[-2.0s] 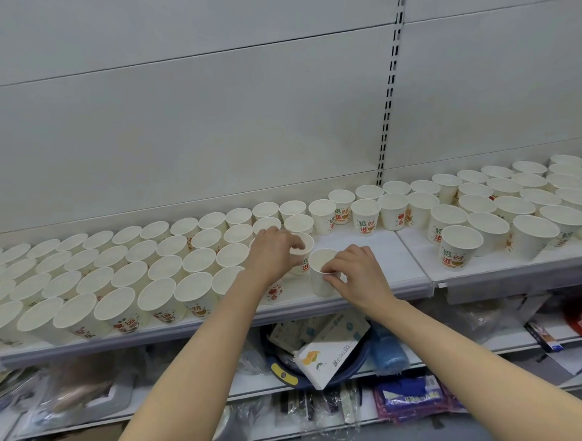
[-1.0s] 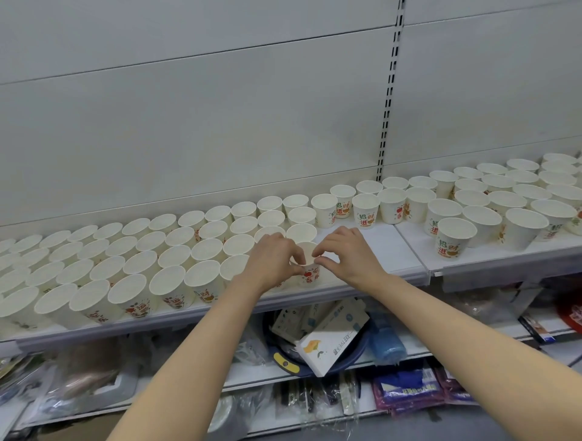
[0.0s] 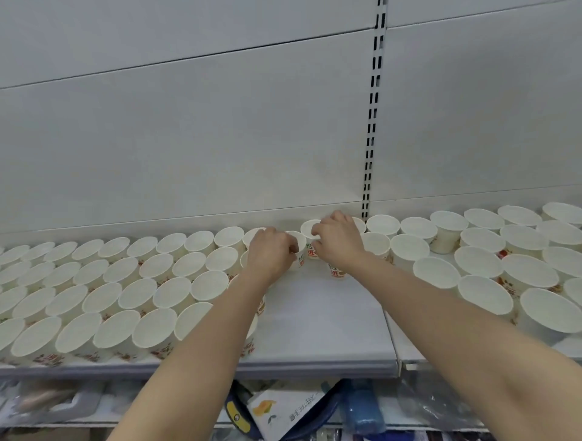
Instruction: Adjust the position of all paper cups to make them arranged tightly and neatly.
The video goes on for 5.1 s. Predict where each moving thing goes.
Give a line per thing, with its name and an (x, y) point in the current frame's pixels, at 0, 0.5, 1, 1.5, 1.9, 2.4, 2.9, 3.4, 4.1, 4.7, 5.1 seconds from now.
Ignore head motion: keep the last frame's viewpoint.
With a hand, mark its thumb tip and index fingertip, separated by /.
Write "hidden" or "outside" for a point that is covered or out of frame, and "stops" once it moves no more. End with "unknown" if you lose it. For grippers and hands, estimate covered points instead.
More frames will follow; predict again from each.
white printed paper cup: (295, 248) (298, 246) (295, 241) (291, 234) stops
white printed paper cup: (311, 236) (319, 240) (323, 233) stops
white printed paper cup: (336, 266) (336, 266) (336, 266) (344, 261) (293, 260) (292, 264) (293, 267) (290, 258) stops
white printed paper cup: (375, 246) (375, 246) (375, 251) (376, 256) (353, 263) (328, 266) (326, 263) (331, 265) stops
white printed paper cup: (485, 297) (485, 297) (485, 297) (485, 297) (485, 297) (485, 297) (485, 297) (485, 297) (485, 297) (485, 297) (406, 309)
left hand: (295, 250)/(295, 248) (298, 241)/(298, 242) (294, 242)/(293, 241) (340, 265)/(339, 261) (292, 264)/(290, 264) (288, 265)/(287, 262) (309, 259)/(310, 251) (356, 233)/(358, 223) (357, 231)/(359, 230) (432, 299)/(429, 289) (421, 323)/(417, 314)
right hand: (317, 239)/(316, 235) (329, 235)/(325, 238) (336, 241)/(336, 239) (384, 257)/(378, 247) (355, 269)/(356, 268) (335, 279)/(335, 270) (338, 273)/(340, 263) (376, 231)/(382, 221) (386, 232)/(389, 236) (436, 235)/(431, 236) (435, 289)/(444, 285)

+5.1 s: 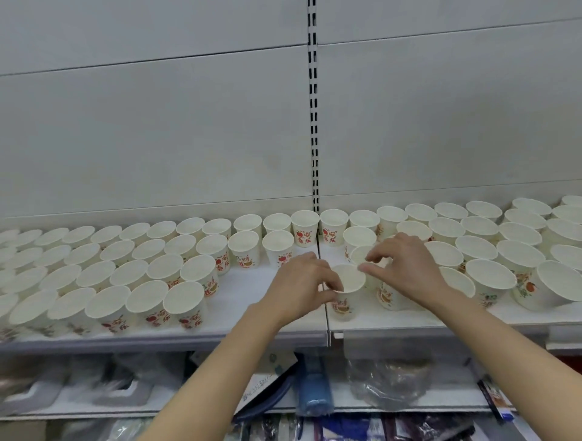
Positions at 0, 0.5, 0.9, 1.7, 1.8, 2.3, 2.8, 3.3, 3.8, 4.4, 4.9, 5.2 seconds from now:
white printed paper cup: (364, 260) (354, 272) (314, 256) (309, 247) (309, 247) (309, 247) (309, 247) (309, 247) (309, 247) (309, 247) (304, 241) (300, 240)
white printed paper cup: (345, 290) (264, 275) (237, 275) (230, 275) (231, 273) stops
white printed paper cup: (389, 291) (389, 291) (389, 291) (389, 291) (389, 291) (389, 291) (383, 283) (276, 283) (270, 278) stops
white printed paper cup: hidden (449, 291) (449, 291) (449, 291) (449, 291) (447, 289) (444, 294) (408, 283) (308, 279) (300, 275) stops
left hand: (342, 293)/(341, 286) (262, 270)/(261, 269) (237, 273)/(236, 273) (229, 277)/(229, 274) (239, 278)/(237, 266) (375, 282)/(378, 276) (384, 289)/(383, 286) (279, 287)/(282, 286) (268, 285)/(267, 273) (266, 275)/(265, 271) (271, 242)/(275, 244) (283, 254)/(275, 242)
right hand: (358, 266)/(367, 264) (364, 264)/(362, 266) (324, 251)/(322, 252) (328, 260)/(328, 253) (336, 264)/(337, 257) (436, 298)/(438, 298) (466, 306)/(469, 297) (415, 293)/(418, 294) (313, 288)/(314, 286) (301, 279)/(304, 273) (304, 250)/(315, 233) (300, 251)/(306, 231)

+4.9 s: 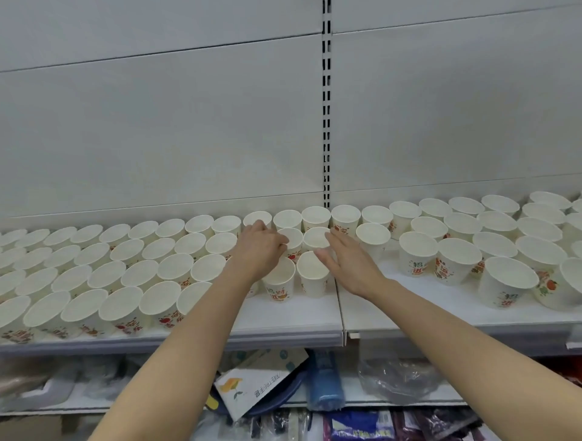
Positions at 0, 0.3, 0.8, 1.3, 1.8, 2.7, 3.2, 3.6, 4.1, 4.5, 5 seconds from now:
white printed paper cup: (373, 240) (373, 240) (373, 240) (373, 240) (355, 247) (353, 245) stops
white printed paper cup: (279, 279) (279, 279) (279, 274) (273, 269) stops
white printed paper cup: (417, 253) (417, 253) (417, 253) (414, 252) (410, 252) (383, 247) (389, 247) stops
left hand: (283, 240)/(286, 242) (296, 253)/(287, 240) (284, 284)/(277, 280) (355, 236)/(356, 231) (346, 237)/(349, 240) (350, 243)/(345, 242) (342, 217)/(346, 220) (351, 213)/(352, 216) (403, 212)/(409, 207) (424, 215)/(429, 209) (426, 230)/(428, 230)
right hand: (317, 249)/(327, 230) (315, 250)/(319, 229) (311, 279)/(315, 277) (412, 254)/(417, 244) (422, 260)/(422, 257) (380, 245)/(383, 246) (392, 225)/(388, 224) (387, 222)/(385, 217) (440, 208)/(436, 212) (445, 208)/(440, 214) (462, 264)/(466, 253)

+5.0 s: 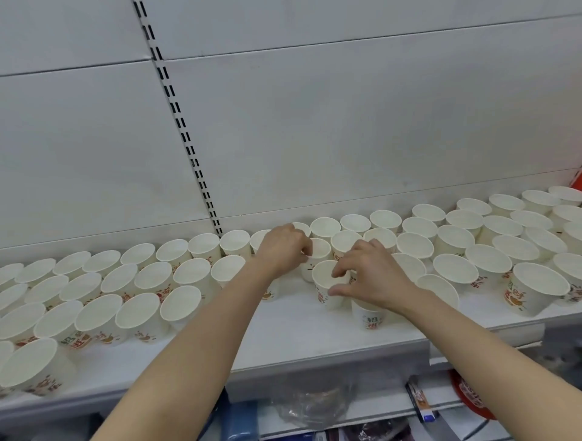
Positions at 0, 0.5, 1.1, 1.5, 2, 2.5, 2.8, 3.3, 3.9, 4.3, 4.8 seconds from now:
white printed paper cup: (269, 288) (269, 288) (269, 288) (269, 288) (269, 288) (269, 288) (259, 270) (258, 269) stops
white printed paper cup: (330, 283) (315, 279) (260, 309) (257, 316) (256, 310) (261, 307) (261, 307) (261, 307) (259, 303) stops
white printed paper cup: (316, 258) (265, 248) (217, 305) (220, 316) (222, 309) (222, 308) (222, 308) (222, 308) (228, 304) (226, 303) (223, 303)
left hand: (307, 253)/(310, 252) (256, 246)/(252, 248) (200, 308)/(200, 306) (215, 341)/(216, 315) (213, 316)/(213, 315) (211, 283)/(214, 283) (221, 273)/(227, 271) (220, 273)/(224, 274) (223, 309)/(224, 309) (245, 302)/(246, 295) (384, 308)/(380, 290)
right hand: (327, 289)/(334, 277) (324, 275)/(324, 275) (269, 307)/(267, 307) (264, 329)/(265, 315) (272, 312)/(269, 314) (285, 280)/(280, 274) (284, 276)/(274, 271) (280, 267)/(275, 265) (260, 317)/(267, 314) (287, 321)/(290, 316) (441, 335)/(444, 325)

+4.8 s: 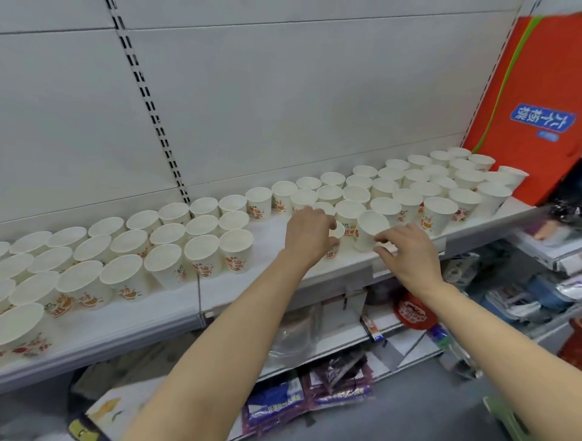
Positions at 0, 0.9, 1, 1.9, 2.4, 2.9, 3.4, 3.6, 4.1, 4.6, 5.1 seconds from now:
white printed paper cup: (331, 239) (196, 276) (163, 286) (90, 307) (94, 307) (99, 307) hidden hidden hidden hidden hidden
white printed paper cup: (370, 230) (284, 262) (256, 274) (123, 299) (117, 304) (123, 302) stops
left hand: (337, 236)/(334, 224) (186, 279)/(183, 279) (147, 292)/(142, 291) (60, 318)/(58, 320) (76, 317)/(74, 310) (76, 315)/(76, 314) (109, 285)/(109, 278) (174, 258)/(177, 254) (252, 202)/(254, 202) (256, 200)/(258, 197) (262, 195)/(264, 194)
right hand: (378, 249)/(380, 241) (304, 262)/(306, 261) (273, 275)/(274, 272) (142, 294)/(139, 294) (110, 306)/(115, 293) (116, 315)/(122, 305) (137, 292)/(144, 286) (212, 265)/(218, 263) (306, 199)/(306, 199) (279, 190)/(278, 193) (287, 190)/(286, 194)

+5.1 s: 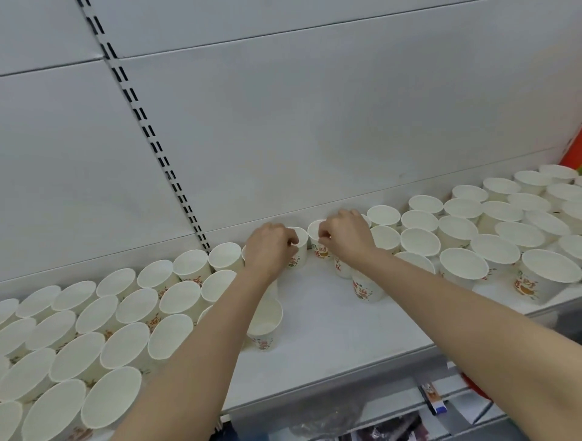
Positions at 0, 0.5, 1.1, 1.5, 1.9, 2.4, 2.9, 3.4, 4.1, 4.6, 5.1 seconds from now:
white printed paper cup: (319, 238) (332, 234) (332, 234) (332, 234) (332, 234) (332, 234) (332, 234) (332, 234) (332, 234) (332, 234) hidden
white printed paper cup: (365, 285) (376, 280) (309, 271) (310, 270) (311, 269) (312, 268) (312, 268) (312, 268) (312, 268) (308, 264) hidden
white printed paper cup: hidden (414, 279) (401, 277) (394, 284) (393, 281) (369, 292) (320, 314) (313, 307) stops
white printed paper cup: (384, 239) (384, 239) (384, 239) (384, 239) (384, 239) (384, 239) (380, 246) (358, 286) (350, 291) stops
left hand: (293, 242)/(296, 239) (362, 277)/(364, 273) (295, 267)/(298, 268) (337, 254)/(344, 242) (347, 253)/(343, 258) (374, 302)/(373, 290) (313, 308)/(312, 308) (307, 305)/(308, 302) (287, 265)/(294, 261) (285, 265)/(292, 264) (358, 229)/(355, 222)
right hand: (324, 233)/(324, 238) (407, 264)/(412, 261) (406, 285)/(415, 283) (399, 292)/(406, 289) (396, 290)/(404, 286) (374, 294)/(376, 291) (397, 258)/(398, 247) (373, 288)/(377, 283) (364, 254)/(359, 250) (356, 257)/(352, 257) (396, 218)/(394, 220)

